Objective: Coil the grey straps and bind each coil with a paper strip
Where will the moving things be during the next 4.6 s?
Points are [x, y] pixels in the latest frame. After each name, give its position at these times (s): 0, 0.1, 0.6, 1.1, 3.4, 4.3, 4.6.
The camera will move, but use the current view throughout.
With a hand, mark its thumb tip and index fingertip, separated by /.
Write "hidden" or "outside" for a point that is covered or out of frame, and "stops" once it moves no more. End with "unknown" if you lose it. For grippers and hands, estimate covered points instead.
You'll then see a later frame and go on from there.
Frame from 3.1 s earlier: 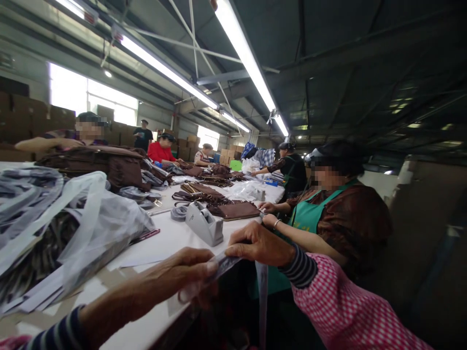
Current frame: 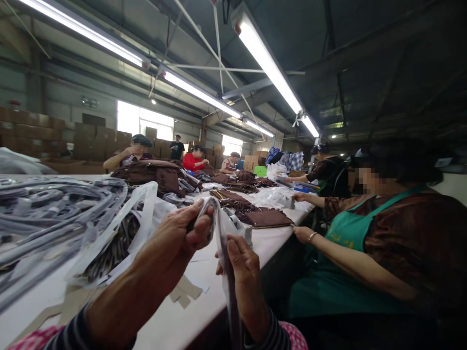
grey sleeved strap: [217, 222] [217, 219] [207, 269] [203, 262] [217, 211] [204, 234] [202, 226]
left hand: [208, 201]/[213, 215] [204, 198]/[212, 205] [210, 262]/[200, 275] [206, 241]/[213, 271] [222, 224]/[213, 216] [209, 219]/[206, 223] [199, 199]/[202, 204]
right hand: [226, 243]/[218, 246] [217, 248]/[215, 249] [227, 283]/[224, 275] [216, 245]/[217, 269] [210, 226]/[207, 243] [217, 271]/[216, 278] [217, 274]/[217, 282]

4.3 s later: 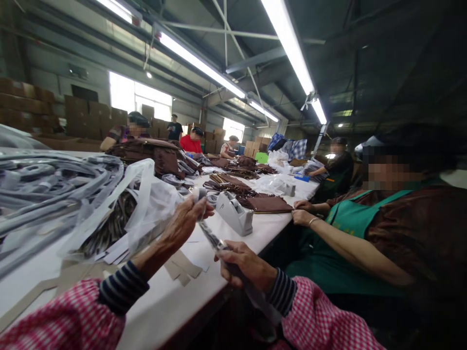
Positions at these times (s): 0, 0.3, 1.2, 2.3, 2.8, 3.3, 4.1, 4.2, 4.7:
grey sleeved strap: [204, 216] [202, 208] [204, 242] [200, 240] [200, 240] [205, 240] [199, 225] [201, 223] [200, 220]
left hand: [210, 200]/[207, 205] [199, 179]/[202, 184] [203, 250]/[201, 252] [201, 249]/[202, 250] unknown
right hand: [217, 253]/[216, 259] [217, 256]/[216, 263] [248, 254]/[247, 251] [211, 250]/[212, 253] [217, 254]/[222, 256] [214, 247]/[213, 246] [230, 230]/[233, 213] [225, 227]/[229, 219] [203, 233]/[201, 248]

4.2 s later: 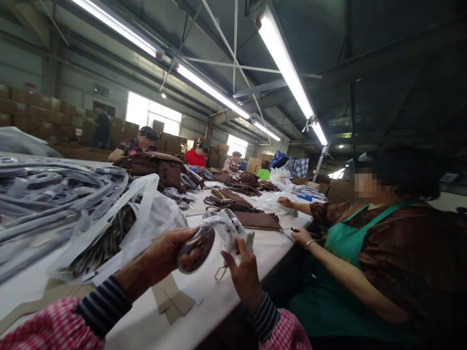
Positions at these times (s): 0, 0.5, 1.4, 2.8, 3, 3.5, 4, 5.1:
grey sleeved strap: [200, 244] [200, 241] [210, 252] [204, 247] [177, 273] [169, 303] [171, 304] [178, 215]
left hand: [203, 232]/[199, 249] [199, 214]/[203, 240] [215, 230]/[207, 265] [199, 230]/[202, 248] [188, 252]/[189, 263] [160, 326]/[159, 331] unknown
right hand: [225, 249]/[229, 240] [201, 256]/[198, 272] [246, 230]/[245, 241] [212, 254]/[209, 264] [202, 270]/[199, 262] [168, 338]/[182, 320] [185, 310]/[187, 304] [188, 263]/[184, 266]

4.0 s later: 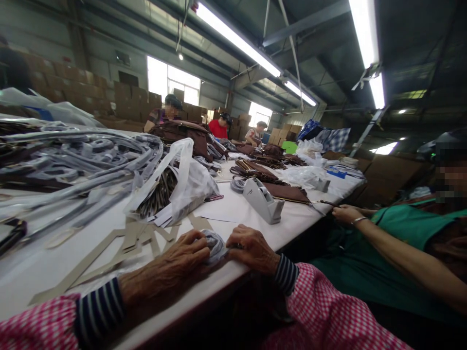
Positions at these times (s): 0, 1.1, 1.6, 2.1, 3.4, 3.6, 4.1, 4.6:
grey sleeved strap: [213, 247] [217, 177] [212, 180] hidden [239, 204] [239, 224] stops
paper strip: [215, 220] [210, 217] [213, 210] [241, 204] [247, 212] [243, 225] [241, 225] [238, 223]
right hand: [224, 253]/[226, 250] [222, 220]/[218, 222] [224, 212]/[224, 216] [236, 200]/[239, 206] [250, 215]/[244, 219] [245, 228]/[243, 234] [242, 226]/[241, 224] [239, 224]/[238, 227]

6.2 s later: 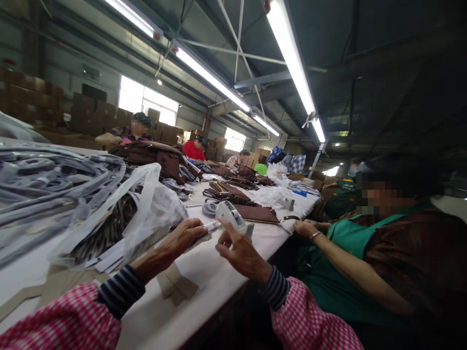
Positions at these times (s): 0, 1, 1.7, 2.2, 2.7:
grey sleeved strap: [207, 230] [204, 218] [213, 223] [213, 222] [208, 245]
paper strip: [212, 227] [204, 219] [213, 223] [214, 221] [218, 236]
left hand: [207, 227]/[199, 237] [203, 220]/[197, 230] [213, 225]/[205, 233] [213, 225]/[206, 232] [215, 230]/[210, 241]
right hand: [221, 244]/[218, 216] [253, 226]/[256, 229] [221, 223]/[224, 233] [216, 221]/[221, 234] [222, 237]/[224, 239]

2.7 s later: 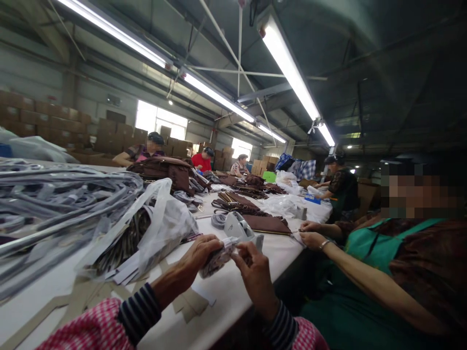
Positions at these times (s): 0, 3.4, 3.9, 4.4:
grey sleeved strap with clasp: hidden [95, 276] [110, 265] [223, 277]
left hand: [225, 243]/[219, 254] [108, 286]/[116, 307] [57, 194]/[73, 196] [218, 203]/[226, 218]
right hand: [232, 250]/[233, 252] [119, 267]/[127, 264] unknown

